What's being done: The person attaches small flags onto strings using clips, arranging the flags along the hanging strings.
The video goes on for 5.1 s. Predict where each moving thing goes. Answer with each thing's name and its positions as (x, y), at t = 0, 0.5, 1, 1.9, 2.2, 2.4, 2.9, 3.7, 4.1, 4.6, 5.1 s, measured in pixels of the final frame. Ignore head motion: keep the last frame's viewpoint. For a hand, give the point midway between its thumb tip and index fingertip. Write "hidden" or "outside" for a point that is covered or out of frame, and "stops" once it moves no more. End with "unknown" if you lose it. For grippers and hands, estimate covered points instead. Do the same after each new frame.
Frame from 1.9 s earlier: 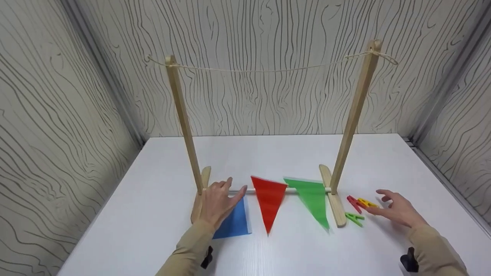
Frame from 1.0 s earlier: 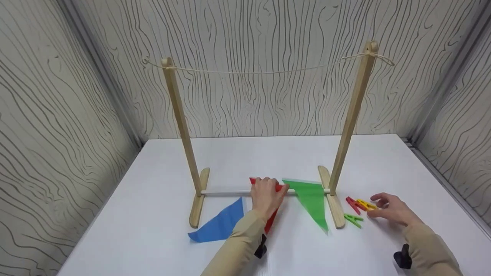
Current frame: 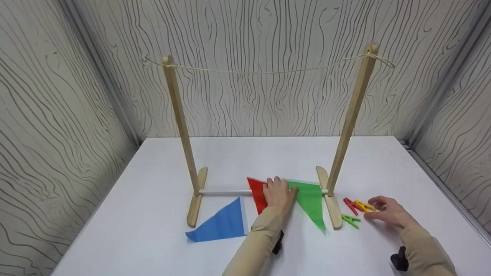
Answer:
green triangular flag: (309, 199) (309, 199) (307, 194) (301, 193) (296, 196) (295, 195) (297, 194) (289, 183) (294, 173) (304, 166) (303, 155)
yellow clothespin: (363, 206) (363, 206) (364, 207) (367, 201) (366, 196) (364, 193) (360, 189) (358, 183) (358, 173) (362, 150) (366, 129)
left hand: (297, 195) (299, 196) (299, 193) (299, 189) (295, 188) (295, 186) (296, 184) (293, 179) (296, 170) (299, 157) (298, 146)
right hand: (371, 214) (371, 214) (372, 216) (374, 209) (373, 204) (371, 201) (368, 197) (365, 191) (366, 182) (369, 162) (377, 141)

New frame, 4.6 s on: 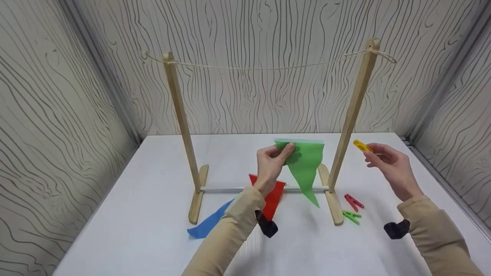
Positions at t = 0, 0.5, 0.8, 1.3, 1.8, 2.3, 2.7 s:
green triangular flag: (305, 163) (304, 152) (305, 148) (303, 138) (302, 129) (308, 121) (308, 113)
yellow clothespin: (363, 146) (367, 126) (370, 118) (377, 108) (390, 85) (402, 62) (402, 45)
left hand: (300, 153) (299, 143) (298, 137) (294, 126) (298, 118) (298, 107) (296, 101)
right hand: (370, 158) (378, 137) (381, 130) (389, 114) (407, 91) (423, 64) (425, 41)

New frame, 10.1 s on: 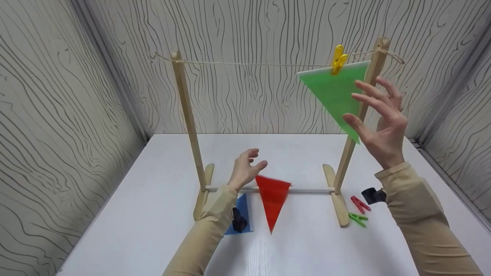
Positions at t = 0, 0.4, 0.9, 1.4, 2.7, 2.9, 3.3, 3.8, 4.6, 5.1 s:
left hand: (269, 163) (263, 177) (263, 183) (265, 186) stops
right hand: (353, 112) (352, 142) (364, 176) (363, 200) (366, 224) stops

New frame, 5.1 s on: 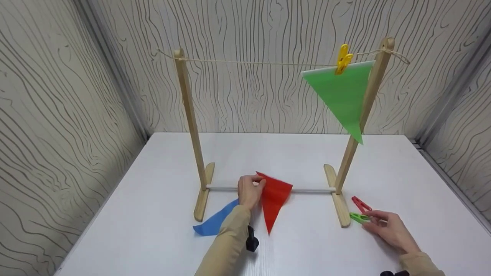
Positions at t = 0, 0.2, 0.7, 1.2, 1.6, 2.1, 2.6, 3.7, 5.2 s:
red triangular flag: (273, 196) (272, 197) (267, 192) (267, 192) (267, 188) (272, 176) (275, 165) (271, 140) (271, 118)
green clothespin: (359, 218) (359, 215) (359, 208) (357, 203) (355, 195) (348, 185) (341, 172) (317, 137) (304, 71)
left hand: (269, 186) (270, 184) (269, 182) (268, 180) (270, 179) (268, 171) (265, 160) (270, 138) (264, 108)
right hand: (367, 224) (368, 221) (369, 214) (367, 210) (363, 201) (356, 193) (350, 179) (327, 144) (316, 78)

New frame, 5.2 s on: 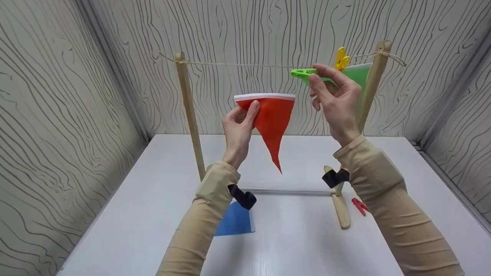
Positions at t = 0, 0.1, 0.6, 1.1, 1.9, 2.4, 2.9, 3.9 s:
red triangular flag: (271, 120) (273, 117) (273, 110) (270, 114) (277, 104) (276, 101) stops
green clothespin: (303, 74) (301, 70) (296, 57) (292, 54) (286, 56) (285, 58) (282, 56) (275, 63)
left hand: (264, 110) (264, 108) (264, 101) (264, 97) (265, 91) (267, 87) (267, 86) (266, 82)
right hand: (315, 80) (314, 77) (309, 62) (304, 56) (297, 54) (296, 54) (291, 53) (279, 59)

